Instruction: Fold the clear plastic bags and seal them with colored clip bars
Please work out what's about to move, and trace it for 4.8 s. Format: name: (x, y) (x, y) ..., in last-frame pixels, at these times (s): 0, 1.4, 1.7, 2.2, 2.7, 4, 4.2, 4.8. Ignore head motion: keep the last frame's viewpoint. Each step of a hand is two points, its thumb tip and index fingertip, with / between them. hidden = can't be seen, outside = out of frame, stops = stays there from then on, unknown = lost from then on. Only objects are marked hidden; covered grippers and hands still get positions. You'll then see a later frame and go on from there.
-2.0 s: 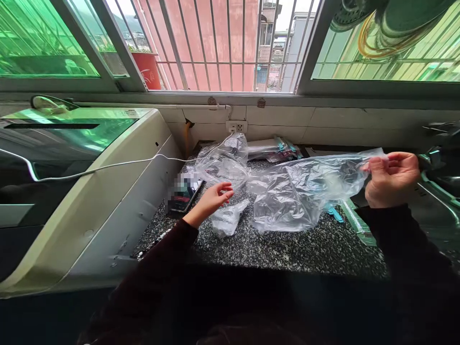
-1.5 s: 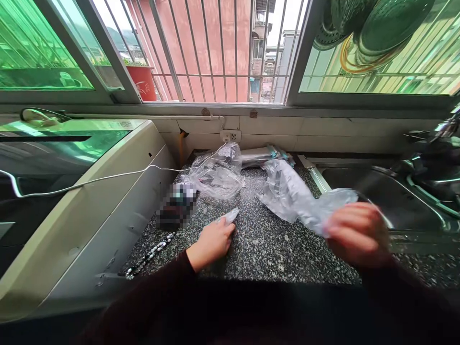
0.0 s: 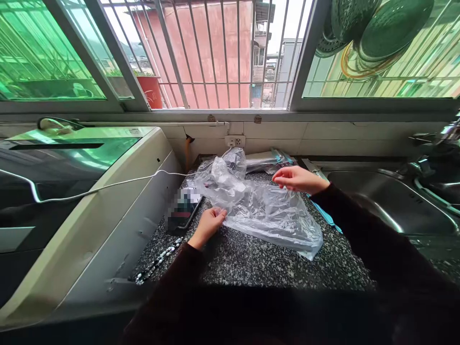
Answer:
clear plastic bag: (262, 211) (250, 213) (255, 215) (265, 223) (259, 233) (266, 235) (270, 224) (271, 224)
left hand: (228, 211)/(220, 221) (218, 195)/(216, 205) (235, 229)/(238, 216) (237, 235)/(244, 234) (231, 271)/(241, 270) (227, 218)/(221, 227) (210, 203)/(225, 209) (224, 231)/(224, 241)
right hand: (273, 180)/(273, 183) (277, 177)/(283, 181) (281, 212)/(293, 219) (302, 219)/(315, 225) (314, 256)/(328, 265) (307, 259)/(307, 270) (306, 250)/(311, 266) (316, 248)/(316, 254)

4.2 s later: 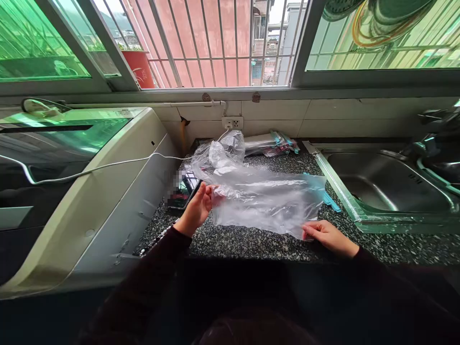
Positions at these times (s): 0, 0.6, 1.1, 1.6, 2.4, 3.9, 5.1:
clear plastic bag: (266, 203) (267, 204) (257, 213) (252, 221) (256, 217) (262, 220) (246, 227)
left hand: (206, 183)/(221, 190) (220, 211)/(222, 221) (214, 230)/(215, 237) (214, 241)/(214, 245) (215, 236)/(217, 243) (213, 244)/(209, 242) (155, 154)/(157, 143)
right hand: (301, 227)/(305, 242) (310, 225)/(310, 231) (306, 226)/(309, 233) (304, 237)/(303, 232) (309, 234)/(309, 238) (318, 248)/(314, 241) (364, 230)/(358, 239)

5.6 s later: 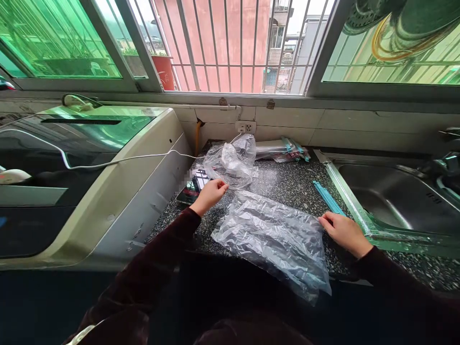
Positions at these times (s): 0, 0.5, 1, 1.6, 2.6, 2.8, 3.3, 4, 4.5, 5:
clear plastic bag: (277, 240) (272, 243) (269, 243) (263, 236) (251, 237) (252, 239) (249, 248) (247, 220) (249, 223) (255, 220)
left hand: (230, 184)/(227, 189) (227, 214)/(225, 218) (242, 213)/(242, 196) (257, 276)/(262, 237) (246, 268)/(255, 264) (234, 262)/(241, 255) (225, 257)/(232, 248) (228, 232)/(225, 241) (215, 230)/(207, 215) (250, 264)/(253, 237)
right hand: (319, 216)/(324, 226) (316, 225)/(323, 233) (311, 231)/(312, 229) (292, 209)/(293, 210) (273, 211)/(265, 212) (273, 215)/(268, 214) (277, 229)/(269, 229) (278, 232)/(285, 237) (283, 228)/(290, 239) (288, 235)/(300, 245)

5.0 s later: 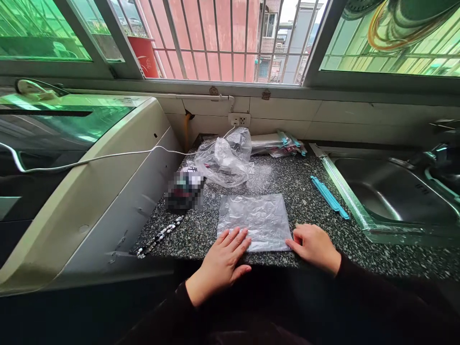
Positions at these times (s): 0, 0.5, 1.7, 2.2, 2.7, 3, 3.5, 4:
clear plastic bag: (254, 221) (256, 226) (257, 232) (249, 240) (253, 220) (258, 204) (260, 195) (262, 201)
left hand: (250, 269)/(252, 239) (252, 283)/(262, 251) (236, 264)/(246, 255) (211, 261)/(224, 258) (228, 232)/(230, 223) (236, 204)/(234, 205) (242, 185)/(241, 186) (236, 193)/(233, 194)
right hand: (288, 236)/(301, 246) (281, 207)/(284, 211) (273, 257)/(265, 252) (290, 250)/(281, 242) (287, 208)/(291, 214) (287, 201)/(288, 204) (287, 192)/(288, 194) (292, 190)/(294, 191)

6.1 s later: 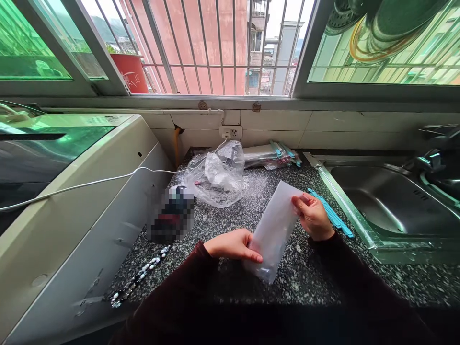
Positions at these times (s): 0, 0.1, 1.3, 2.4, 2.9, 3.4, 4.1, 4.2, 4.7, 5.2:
clear plastic bag: (274, 231) (271, 237) (242, 267) (250, 243) (247, 239) (244, 238) (238, 243) (238, 241) (238, 252) (237, 248)
blue sealing clip bar: (331, 215) (331, 215) (331, 215) (331, 215) (325, 207) (320, 206) (269, 192) (261, 198) (249, 214) (249, 213)
blue sealing clip bar: (335, 213) (335, 213) (335, 213) (335, 213) (335, 213) (329, 209) (319, 210) stops
left hand: (266, 262)/(262, 260) (267, 252)/(267, 248) (246, 209)/(242, 217) (251, 213)/(250, 218) (247, 211)/(247, 212) (247, 210)/(246, 213) (241, 211)/(245, 208) (242, 211)/(245, 211) (243, 206)/(244, 212) (241, 204)/(242, 211)
right hand: (293, 197)/(294, 201) (286, 203)/(286, 204) (256, 232)/(255, 235) (263, 225)/(266, 229) (323, 209)/(329, 211) (321, 209)/(323, 212) (274, 199)/(272, 204) (267, 204)/(267, 212) (261, 213)/(263, 226) (260, 222)/(261, 212)

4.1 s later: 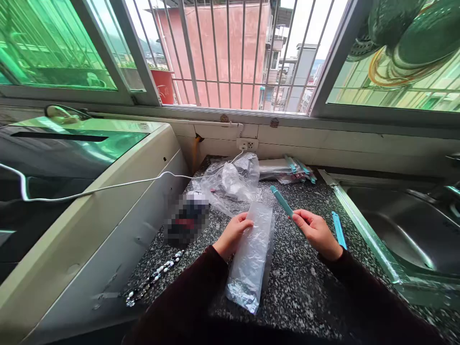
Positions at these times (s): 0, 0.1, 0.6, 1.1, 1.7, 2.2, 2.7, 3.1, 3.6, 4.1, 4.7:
clear plastic bag: (252, 257) (252, 255) (252, 267) (251, 262) (253, 267) (253, 273) (252, 269) (248, 266) (246, 262) (246, 263) (248, 260)
blue sealing clip bar: (286, 208) (277, 212) (265, 228) (265, 226) (268, 221) (268, 226) (267, 223) (273, 221) (294, 220) (295, 222) (296, 224)
left hand: (256, 224)/(260, 221) (257, 224)/(260, 224) (259, 220)/(258, 224) (258, 217)/(257, 223) (261, 223)/(260, 227) (252, 213)/(262, 227) (248, 210)/(260, 222) (245, 207)/(254, 216) (236, 202)/(246, 208) (236, 202)/(247, 206) (241, 204)/(255, 211)
right hand: (291, 215)/(288, 220) (284, 220)/(282, 227) (278, 229)/(277, 242) (275, 237)/(276, 227) (281, 229)/(278, 227) (281, 229)/(278, 226) (282, 228)/(277, 222) (289, 225)/(285, 220) (298, 222)/(295, 217) (293, 224)/(293, 218) (288, 225)/(288, 220)

